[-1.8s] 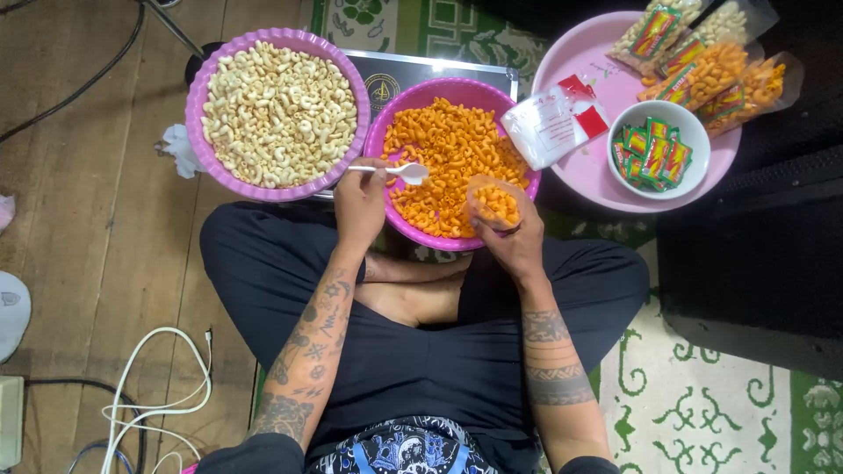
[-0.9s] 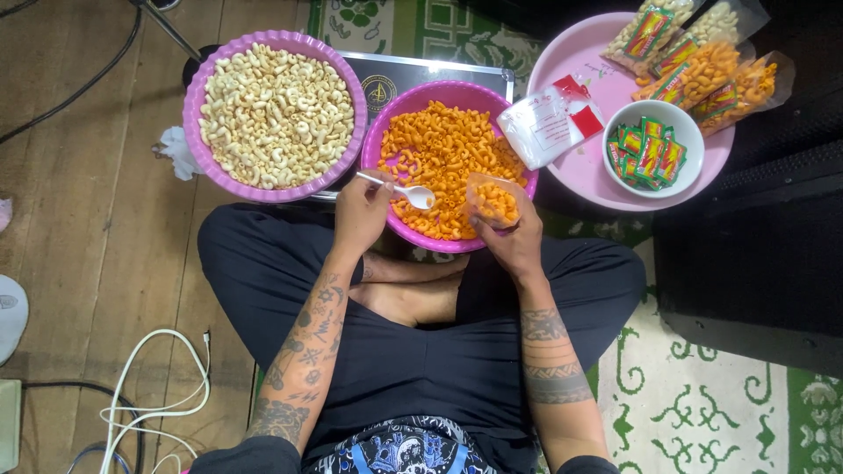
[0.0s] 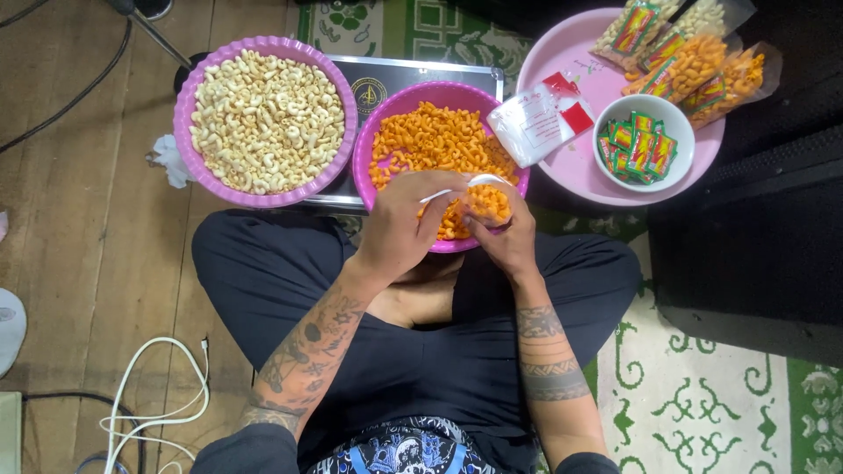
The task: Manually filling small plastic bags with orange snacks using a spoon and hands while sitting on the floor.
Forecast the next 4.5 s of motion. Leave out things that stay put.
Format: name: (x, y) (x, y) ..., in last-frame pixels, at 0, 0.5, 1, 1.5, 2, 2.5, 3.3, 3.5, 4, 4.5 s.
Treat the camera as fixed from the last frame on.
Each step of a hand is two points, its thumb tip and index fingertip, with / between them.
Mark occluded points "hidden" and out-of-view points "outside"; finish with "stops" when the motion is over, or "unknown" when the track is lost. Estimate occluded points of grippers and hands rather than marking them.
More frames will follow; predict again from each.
white plastic spoon: (458, 188) (469, 200) (462, 203) (402, 179) (382, 196) (390, 197) (369, 196) (369, 197) (373, 199) (378, 200)
left hand: (450, 192)/(466, 186) (462, 198)/(474, 195) (456, 203)/(477, 200) (398, 181)/(401, 176) (378, 198)/(381, 194) (392, 201)/(393, 198) (364, 197)/(365, 192) (364, 199)/(364, 194) (365, 201)/(366, 196) (372, 200)/(373, 196)

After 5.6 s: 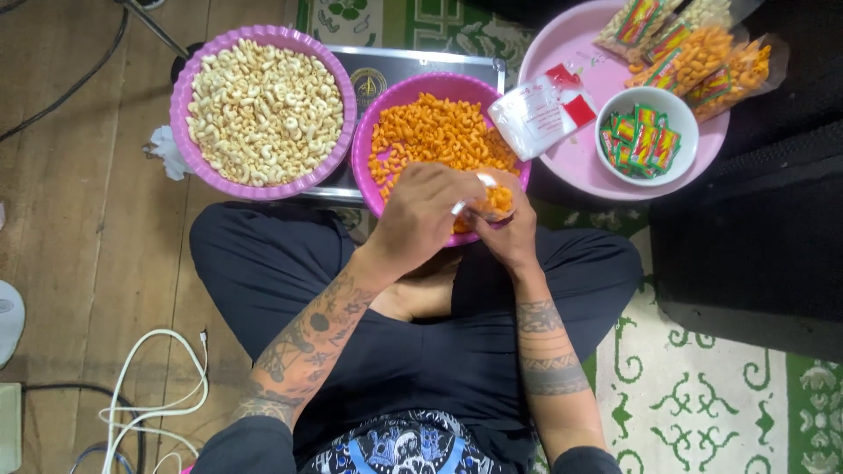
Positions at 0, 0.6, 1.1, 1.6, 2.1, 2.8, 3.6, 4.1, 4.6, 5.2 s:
white plastic spoon: (472, 194) (461, 205) (468, 200) (456, 199) (367, 163) (377, 177) (381, 188) (380, 160) (467, 178) (478, 202)
left hand: (471, 191)/(490, 191) (455, 207)/(471, 206) (465, 203)/(472, 200) (452, 203)/(462, 196) (361, 167)/(367, 163) (370, 182)/(373, 175) (374, 189)/(379, 183) (365, 154)/(368, 148) (464, 181)/(477, 176) (477, 198)/(488, 202)

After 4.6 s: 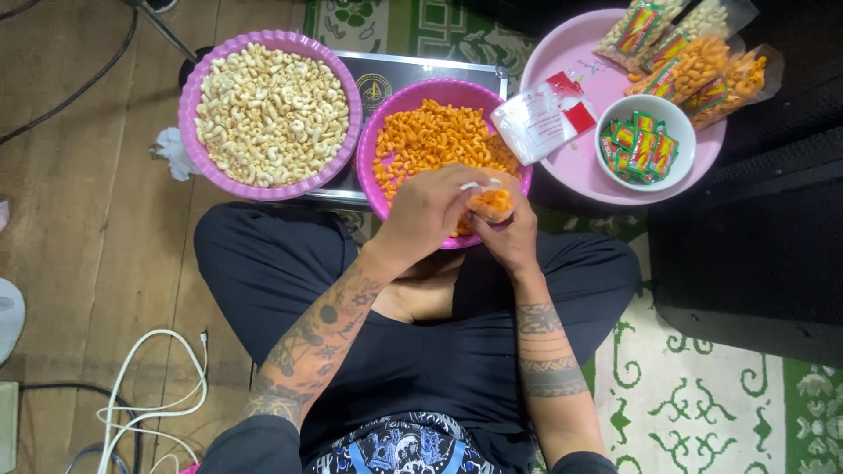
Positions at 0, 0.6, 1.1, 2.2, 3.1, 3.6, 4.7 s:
white plastic spoon: (477, 184) (486, 207) (482, 202) (459, 207) (388, 191) (388, 183) (470, 208)
left hand: (474, 187)/(486, 182) (486, 203)/(496, 208) (476, 197)/(492, 198) (460, 208)/(467, 205) (392, 194)/(396, 189) (384, 183)/(386, 174) (471, 202)/(485, 206)

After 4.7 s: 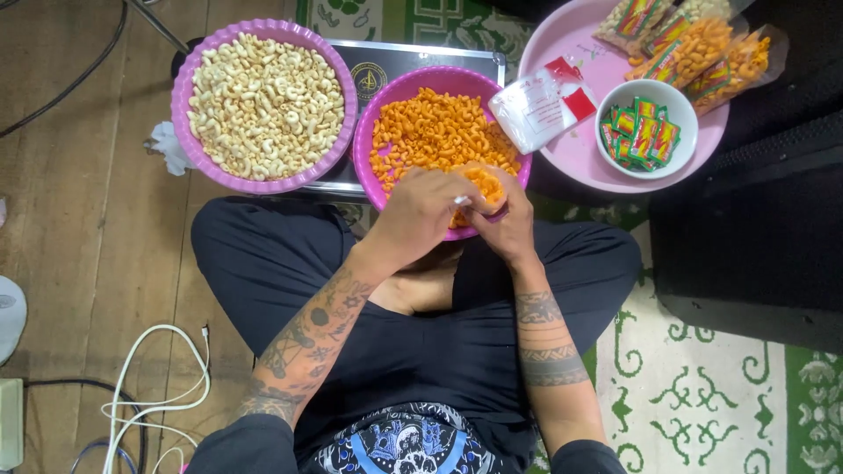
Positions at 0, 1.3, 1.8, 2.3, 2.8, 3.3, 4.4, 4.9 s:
white plastic spoon: (465, 199) (394, 181) (374, 171) (466, 194) (455, 196) (432, 181) (419, 228) (393, 185)
small clear bag of orange snacks: (482, 188) (479, 188) (480, 187) (487, 190) (484, 191) (490, 189) (448, 236) (536, 208)
left hand: (465, 193)/(480, 197) (391, 184)/(394, 181) (369, 174)/(371, 165) (465, 187)/(484, 186) (459, 197)/(470, 192) (436, 184)/(441, 177) (436, 213)/(449, 216) (395, 181)/(402, 168)
right hand: (456, 210)/(484, 170) (454, 209)/(483, 170) (457, 208)/(485, 171) (458, 210)/(487, 171) (458, 209)/(486, 173) (458, 209)/(491, 177) (456, 240)/(442, 207) (508, 221)/(534, 203)

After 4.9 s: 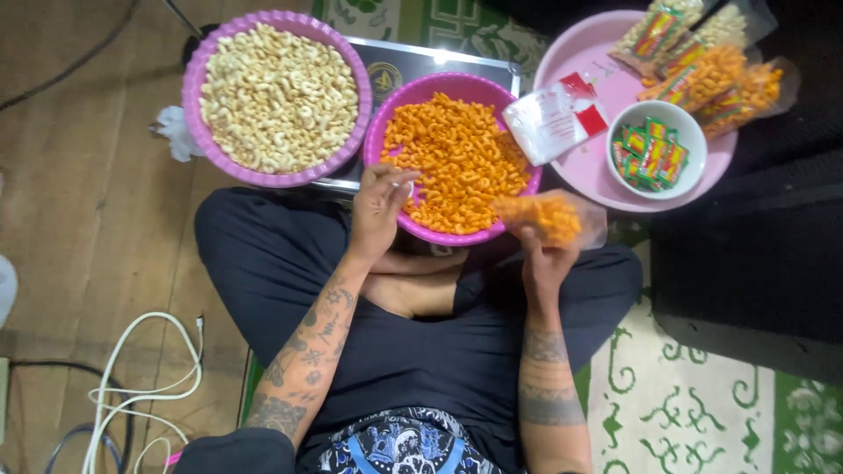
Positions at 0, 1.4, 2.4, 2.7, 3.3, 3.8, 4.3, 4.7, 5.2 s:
white plastic spoon: (407, 188) (477, 180) (487, 213) (413, 201) (422, 242) (447, 255) (446, 233) (449, 183) (390, 153)
small clear bag of orange snacks: (548, 219) (512, 217) (505, 224) (462, 210) (471, 240) (460, 268) (468, 235) (472, 197) (496, 155)
left hand: (409, 185)/(417, 172) (482, 180)/(483, 170) (483, 212)/(503, 215) (414, 202)/(424, 195) (422, 240)/(436, 242) (449, 250)/(466, 248) (451, 227)/(468, 228) (452, 183)/(465, 180) (385, 155)/(385, 156)
right hand: (520, 230)/(546, 214) (483, 231)/(519, 203) (470, 236)/(501, 204) (434, 228)/(468, 185) (449, 260)/(466, 209) (434, 269)/(449, 239) (435, 251)/(459, 206) (441, 213)/(463, 161) (473, 174)/(496, 129)

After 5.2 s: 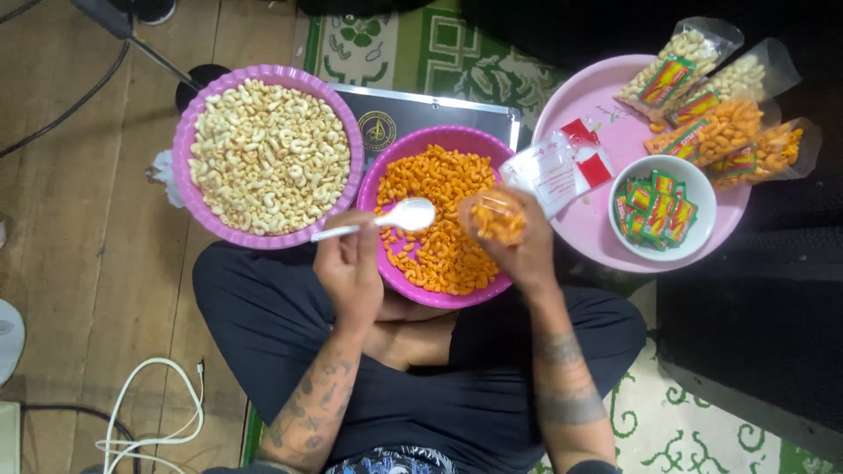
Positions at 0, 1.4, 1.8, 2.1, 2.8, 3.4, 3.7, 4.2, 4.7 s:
white plastic spoon: (377, 222) (395, 184) (486, 216) (499, 225) (484, 216) (482, 221) (478, 208) stops
left hand: (371, 225)/(372, 224) (388, 181)/(387, 176) (481, 210)/(503, 218) (500, 213)/(521, 219) (476, 218)/(497, 216) (476, 216)/(498, 219) (473, 207)/(498, 205) (468, 218)/(487, 220) (473, 216)/(490, 209)
right hand: (469, 236)/(497, 188) (478, 213)/(509, 173) (477, 223)/(503, 180) (472, 226)/(496, 179) (466, 240)/(501, 175) (465, 223)/(492, 194) (471, 234)/(482, 207) (463, 233)/(493, 194) (455, 219)/(492, 185)

